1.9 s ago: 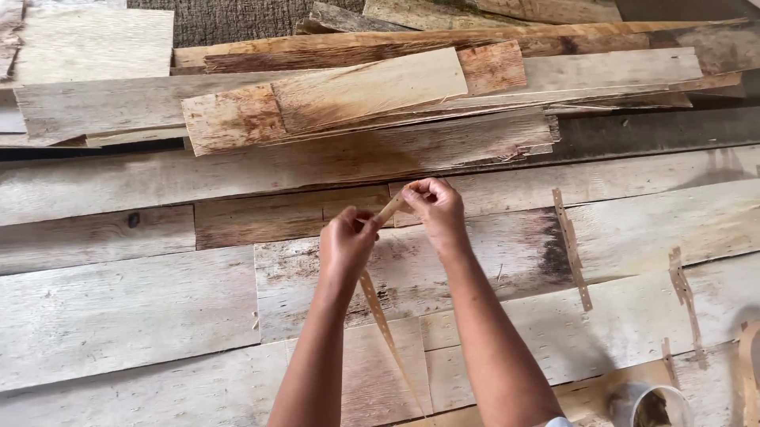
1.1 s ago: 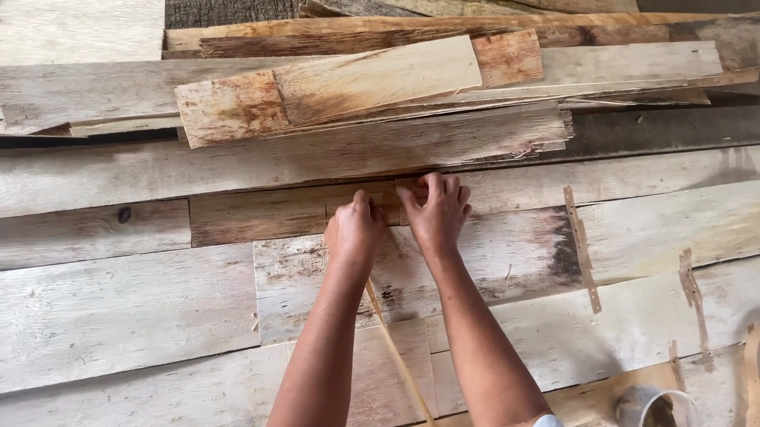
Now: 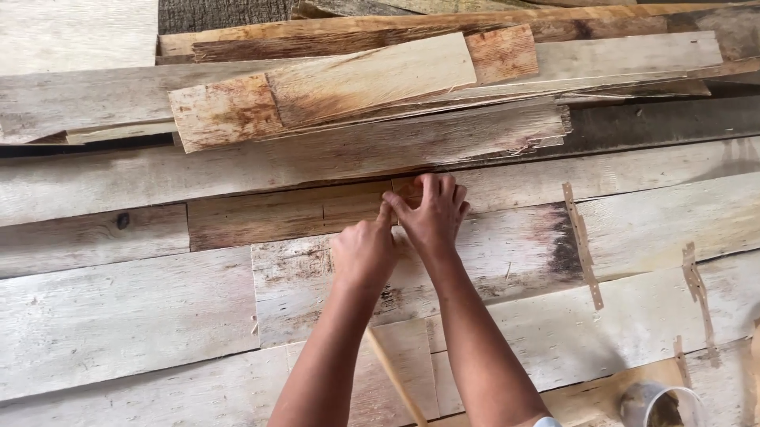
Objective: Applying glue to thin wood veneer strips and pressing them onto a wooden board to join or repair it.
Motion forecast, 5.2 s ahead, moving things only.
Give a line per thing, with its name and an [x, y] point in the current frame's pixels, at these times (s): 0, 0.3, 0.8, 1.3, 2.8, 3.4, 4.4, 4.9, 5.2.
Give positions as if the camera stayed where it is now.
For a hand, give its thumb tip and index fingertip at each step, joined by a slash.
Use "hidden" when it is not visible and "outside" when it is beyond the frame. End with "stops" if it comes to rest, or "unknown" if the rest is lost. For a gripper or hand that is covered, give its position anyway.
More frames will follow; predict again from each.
long perforated brown paper tape strip: [378, 344] [375, 359] [374, 356] [412, 312] [398, 276] [396, 289] [402, 305] [414, 323] hidden
left hand: [385, 238]/[389, 209] [381, 239]/[383, 209] [374, 235]/[375, 211] [363, 210]/[342, 166] [375, 227]/[384, 179] [376, 203]/[389, 180] [390, 223]/[386, 182] [384, 230]/[384, 182] [391, 233]/[386, 179]
right hand: [387, 197]/[418, 185] [406, 186]/[423, 185] [395, 187]/[421, 181] [386, 230]/[377, 238] [388, 214]/[384, 224] [393, 224]/[387, 233] [380, 241]/[379, 254] [385, 238]/[385, 250] [406, 202]/[439, 191]

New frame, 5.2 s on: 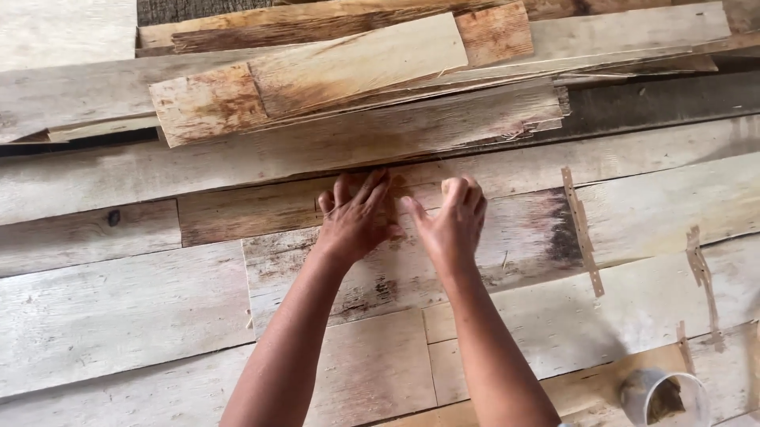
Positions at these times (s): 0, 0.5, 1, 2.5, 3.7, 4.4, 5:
left hand: [396, 234]/[388, 179] [403, 240]/[379, 175] [399, 243]/[383, 179] outside [610, 386]/[608, 400] outside outside/[462, 416]
right hand: [410, 202]/[444, 189] [386, 173]/[443, 165] [384, 199]/[429, 181] outside [592, 400]/[606, 361] outside outside/[489, 409]

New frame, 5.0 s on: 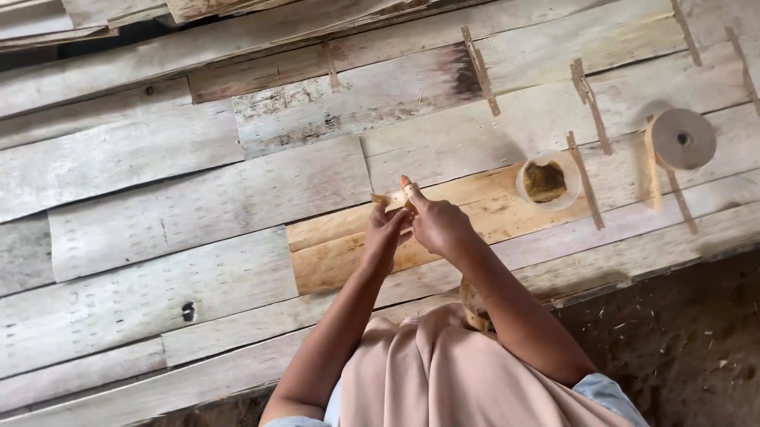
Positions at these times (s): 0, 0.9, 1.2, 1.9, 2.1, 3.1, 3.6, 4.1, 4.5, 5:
long perforated brown paper tape strip: [398, 199] [404, 187] [393, 202] [368, 178] [371, 179] [371, 181] [377, 192] [378, 200] [381, 208] [387, 217]
left hand: [407, 210]/[396, 202] [395, 186]/[390, 161] [385, 174]/[389, 172] [358, 134]/[358, 132] [361, 136]/[363, 133] [360, 135]/[364, 130] [370, 156]/[373, 142] [375, 168]/[379, 151] [380, 192]/[379, 161] [386, 206]/[380, 176]
right hand: [421, 218]/[409, 185] [409, 206]/[410, 177] [401, 215]/[404, 188] [377, 216]/[376, 220] [377, 215]/[377, 221] [377, 219]/[379, 223] [381, 216]/[381, 225] stops

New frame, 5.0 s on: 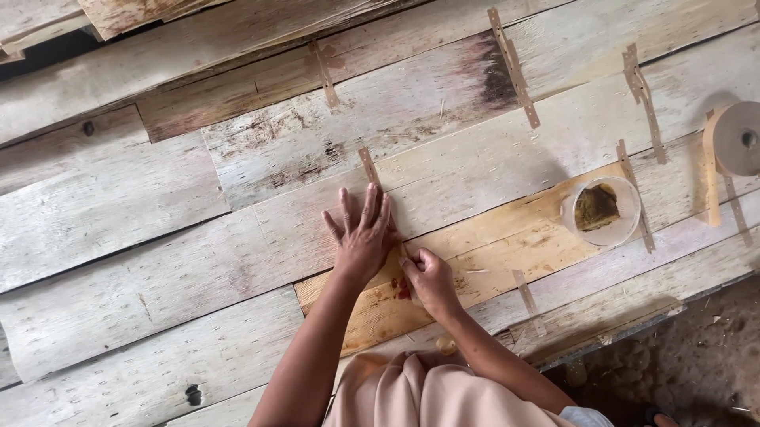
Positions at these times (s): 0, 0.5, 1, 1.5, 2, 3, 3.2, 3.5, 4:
long perforated brown paper tape strip: [404, 254] [406, 256] [407, 258] [475, 340] [453, 322] [413, 289] [432, 298] [567, 259] [554, 290]
clear plastic cup with sponge: [601, 210] [601, 210] [601, 210] [601, 210] [601, 210] [601, 210] [601, 210] [601, 210] [561, 196]
left hand: [399, 237]/[388, 198] [404, 245]/[398, 207] [407, 256]/[399, 206] [407, 257]/[381, 197] [406, 251]/[381, 192] [378, 261]/[374, 192] [448, 250]/[426, 191] [544, 269]/[540, 268] [573, 272]/[572, 273]
right hand: [401, 261]/[403, 271] [401, 256]/[406, 263] [400, 264]/[404, 269] [411, 190]/[448, 159] [358, 142]/[405, 87] [396, 249]/[418, 198] [465, 251]/[508, 203] [620, 252]/[665, 222] [594, 202]/[613, 175]

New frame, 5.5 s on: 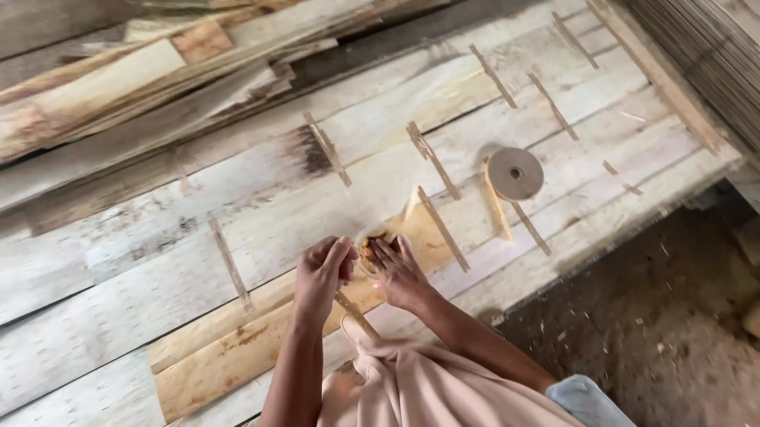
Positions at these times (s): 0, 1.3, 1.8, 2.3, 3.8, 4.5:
long perforated brown paper tape strip: [353, 308] outside outside outside outside outside
left hand: [345, 241]/[356, 259] [112, 406]/[129, 372] outside/[192, 409] [159, 372]/[176, 356] [160, 313]/[152, 305] [187, 337]/[181, 316]
right hand: [377, 286]/[368, 251] outside outside outside [191, 417]/[195, 426] [199, 412]/outside

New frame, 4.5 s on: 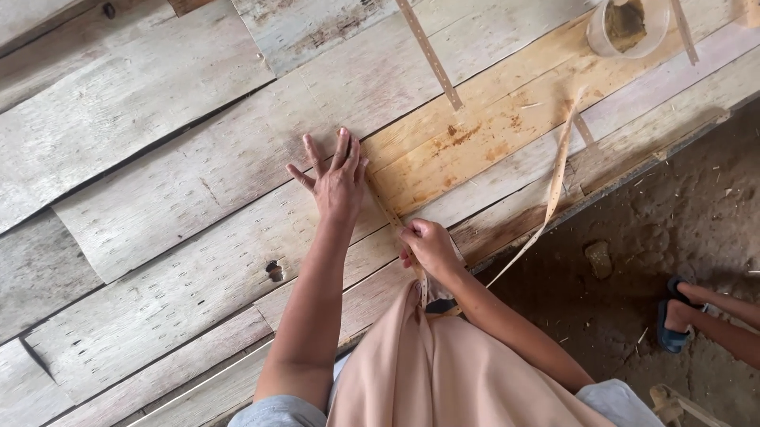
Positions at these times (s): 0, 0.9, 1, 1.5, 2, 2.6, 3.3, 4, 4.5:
long perforated brown paper tape strip: [513, 263] [518, 260] [519, 261] [518, 260] [519, 258] [523, 250] [483, 199] [491, 200] [490, 192]
left hand: [367, 162]/[356, 139] [381, 185]/[382, 166] [386, 190]/[380, 167] [398, 209]/[386, 180] [402, 222]/[382, 182] [406, 235]/[382, 181] [392, 224]/[389, 191] [397, 231]/[388, 200] [456, 308]/[453, 300]
right hand: [400, 233]/[402, 246] [400, 234]/[398, 245] [400, 233]/[400, 244] [394, 231]/[398, 245] [406, 240]/[411, 250] [428, 198]/[421, 199] [346, 154]/[381, 117] [336, 151]/[366, 109] [373, 212]/[390, 165]

